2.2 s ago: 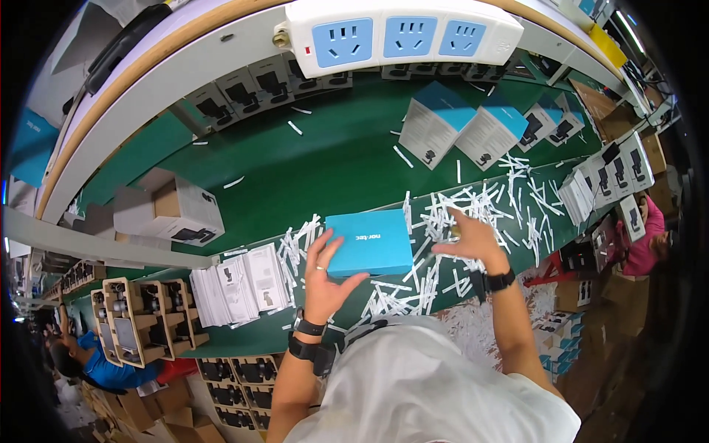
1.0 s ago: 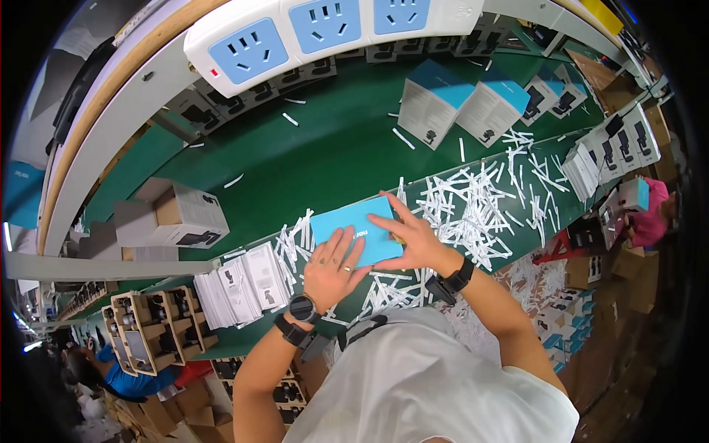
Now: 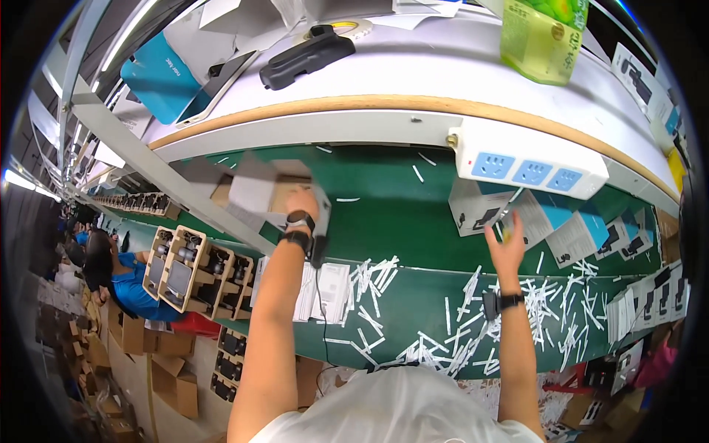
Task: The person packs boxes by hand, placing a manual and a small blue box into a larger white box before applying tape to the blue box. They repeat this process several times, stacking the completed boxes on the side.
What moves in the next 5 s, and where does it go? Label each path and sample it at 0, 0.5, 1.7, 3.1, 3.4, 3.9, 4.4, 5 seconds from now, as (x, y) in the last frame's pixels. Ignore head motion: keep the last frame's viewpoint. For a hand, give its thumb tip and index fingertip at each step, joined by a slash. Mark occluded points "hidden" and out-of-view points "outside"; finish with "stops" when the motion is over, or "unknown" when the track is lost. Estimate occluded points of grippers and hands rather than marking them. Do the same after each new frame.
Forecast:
white product box with blue lid: (481, 207) (511, 201) stops
white product box with blue lid: (279, 196) (444, 290) (447, 290) (462, 302) (464, 302) (466, 300) (457, 293) (458, 307)
small yellow blade tool: (506, 235) hidden hidden (463, 337) (480, 323) (489, 316) (490, 305) (491, 289)
left hand: (309, 198)/(305, 198) (430, 338)/(433, 334) (309, 287)/(302, 283) (411, 307)/(405, 283) (438, 338)/(459, 312) (435, 334)/(458, 312) (435, 335)/(442, 324) (441, 339)/(456, 312)
right hand: (488, 228)/(515, 211) (481, 314)/(488, 299) (481, 307)/(483, 299) (461, 330)/(462, 313) (474, 318)/(479, 311) (482, 308)/(489, 307) (423, 283)/(434, 280) (495, 259)/(480, 277)

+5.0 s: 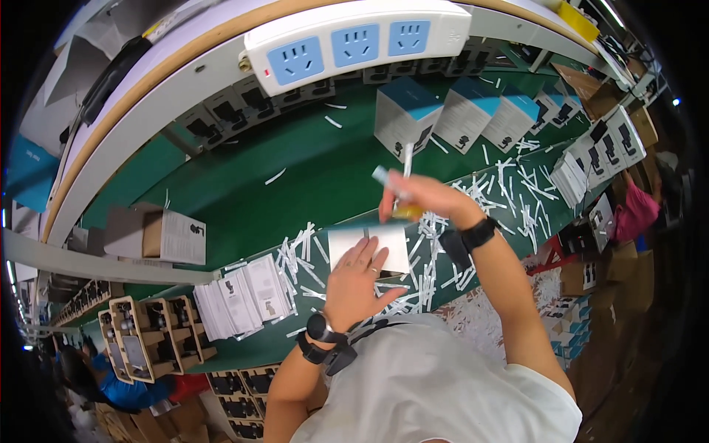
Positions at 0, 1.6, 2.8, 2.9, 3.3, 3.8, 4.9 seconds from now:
white product box with blue lid: (369, 249) (372, 253) (375, 246) (374, 247) (373, 248) (372, 246) (341, 130)
small yellow blade tool: (408, 210) (471, 203) (429, 271) (429, 271) (427, 272) (421, 267) (537, 342)
left hand: (388, 284)/(386, 250) (361, 283)/(358, 257) (359, 286)/(357, 263) (358, 287)/(358, 264) (356, 288)/(357, 266) (380, 278)/(383, 250) (220, 180)/(216, 178)
right hand: (395, 178)/(390, 204) (453, 219)/(459, 201) (409, 274)/(410, 249) (409, 273)/(410, 250) (411, 272)/(408, 252) (404, 275)/(401, 250) (531, 387)/(499, 372)

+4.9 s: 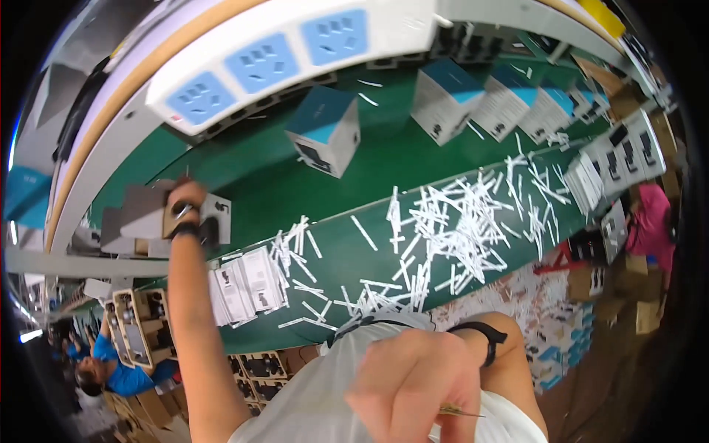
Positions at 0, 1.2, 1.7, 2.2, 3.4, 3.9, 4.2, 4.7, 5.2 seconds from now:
white product box with blue lid: (186, 216) (335, 228) stops
small yellow blade tool: (452, 411) hidden (412, 301) (424, 298) (391, 325) (385, 313) (387, 307) (369, 323) (424, 278)
white paper manual: hidden (224, 283) (196, 276) (288, 243) hidden hidden hidden hidden hidden
left hand: (238, 163)/(235, 161) (221, 288)/(222, 288) (199, 292)/(195, 289) (286, 267)/(276, 264) (369, 305)/(364, 290) (337, 286)/(330, 295) (310, 290)/(304, 283) (365, 290)/(362, 285) (239, 265)/(246, 264)
right hand: outside/(394, 425) (410, 430)/(400, 424) (417, 293)/(415, 299) (428, 290)/(424, 298) (397, 298)/(388, 303) (387, 286)/(375, 291) (395, 272)/(385, 286) (365, 286)/(362, 303) (425, 243)/(411, 250)

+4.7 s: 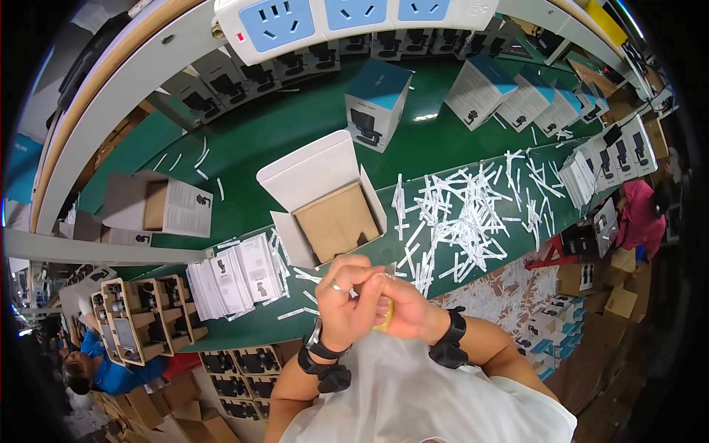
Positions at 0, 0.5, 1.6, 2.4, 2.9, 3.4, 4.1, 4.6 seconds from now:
white product box with blue lid: (331, 214) (331, 214) (331, 223) (353, 216) (337, 235) (339, 231) (338, 233) (345, 225)
small yellow blade tool: (385, 313) (432, 261) (375, 220) (355, 236) (342, 247) (434, 177) (392, 269) (400, 230)
left hand: (377, 278)/(375, 273) (228, 266)/(234, 264) (358, 260)/(352, 237) (371, 263)/(365, 234) (347, 271)/(336, 249) (337, 260)/(301, 234) (352, 270)/(354, 239) (343, 257)/(314, 205)
right hand: (377, 274)/(374, 292) (430, 225)/(415, 234) (356, 216)/(367, 214) (383, 103)/(366, 128) (335, 257)/(337, 245) (409, 193)/(421, 168) (388, 262)/(376, 249) (363, 257)/(354, 213)

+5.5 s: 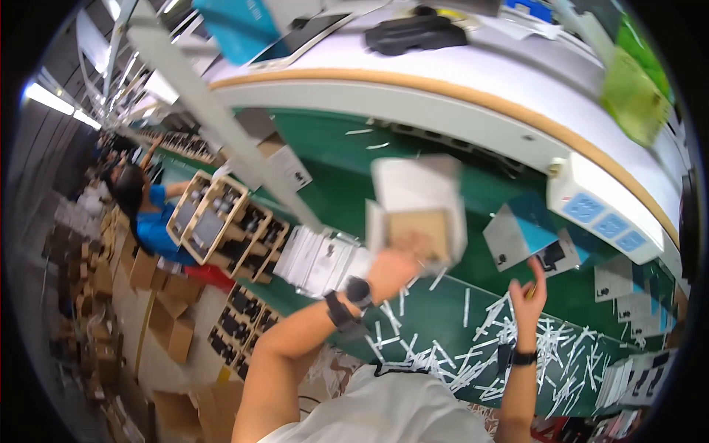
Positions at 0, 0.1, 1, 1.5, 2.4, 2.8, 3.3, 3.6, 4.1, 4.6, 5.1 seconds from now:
white product box with blue lid: (417, 229) (459, 280) (466, 304) (466, 304) (465, 303) (462, 300) (466, 291) (462, 301) (457, 314) (460, 307) (457, 306)
small yellow blade tool: (530, 291) (499, 327) (489, 367) hidden hidden (491, 323) (440, 295) (527, 287) (461, 329) (488, 332) (510, 334)
white paper manual: (360, 275) (360, 275) (364, 266) (356, 257) hidden hidden hidden hidden hidden hidden hidden
left hand: (410, 262)/(424, 247) (437, 310)/(452, 299) (373, 284)/(360, 272) (358, 273)/(356, 270) (446, 330)/(459, 304) (445, 337)/(464, 316) (439, 338)/(447, 327) (444, 342)/(463, 319) (433, 342)/(439, 327) (441, 337)/(441, 309) (436, 335)/(441, 305)
right hand: (513, 283)/(534, 259) (488, 320)/(508, 291) (473, 362)/(479, 351) (458, 374)/(453, 370) (480, 335)/(486, 324) (487, 315)/(492, 317) (437, 288)/(448, 287) (535, 261)/(516, 265) (449, 327)/(459, 322) (502, 341)/(505, 336) (450, 324)/(455, 316)

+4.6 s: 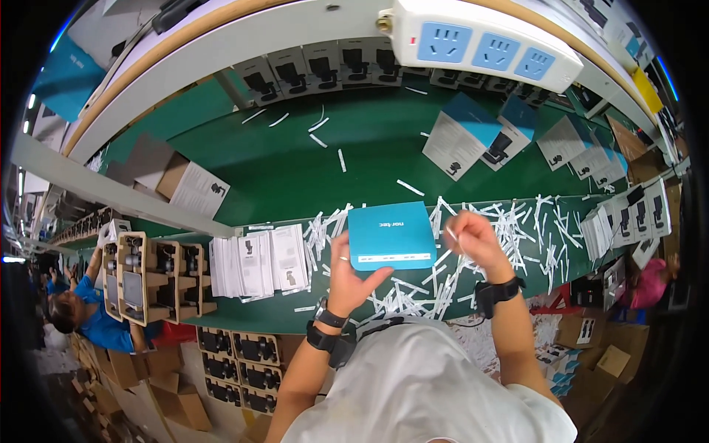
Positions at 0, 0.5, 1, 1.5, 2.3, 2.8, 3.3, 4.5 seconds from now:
white product box with blue lid: (391, 236) (387, 237) (385, 236) (393, 235) (408, 231) (449, 109) (466, 125) (466, 125)
white product box with blue lid: (182, 181) (182, 181) (182, 181) (182, 181) hidden hidden (316, 176) (394, 220)
small yellow blade tool: (432, 245) (457, 236) (478, 229) hidden hidden hidden hidden hidden
left hand: (390, 274)/(374, 248) (384, 275)/(371, 244) (375, 271)/(359, 233) (365, 276)/(366, 248) (352, 265)/(357, 209) (215, 177)/(196, 160) (306, 222)/(295, 205) (320, 224)/(308, 206)
right hand: (451, 246)/(452, 241) (388, 258)/(388, 247) (456, 243)/(464, 215) (415, 269)/(417, 253) (381, 267)/(389, 215) (410, 134)/(440, 111) (422, 258)/(427, 250) (409, 249)/(422, 229)

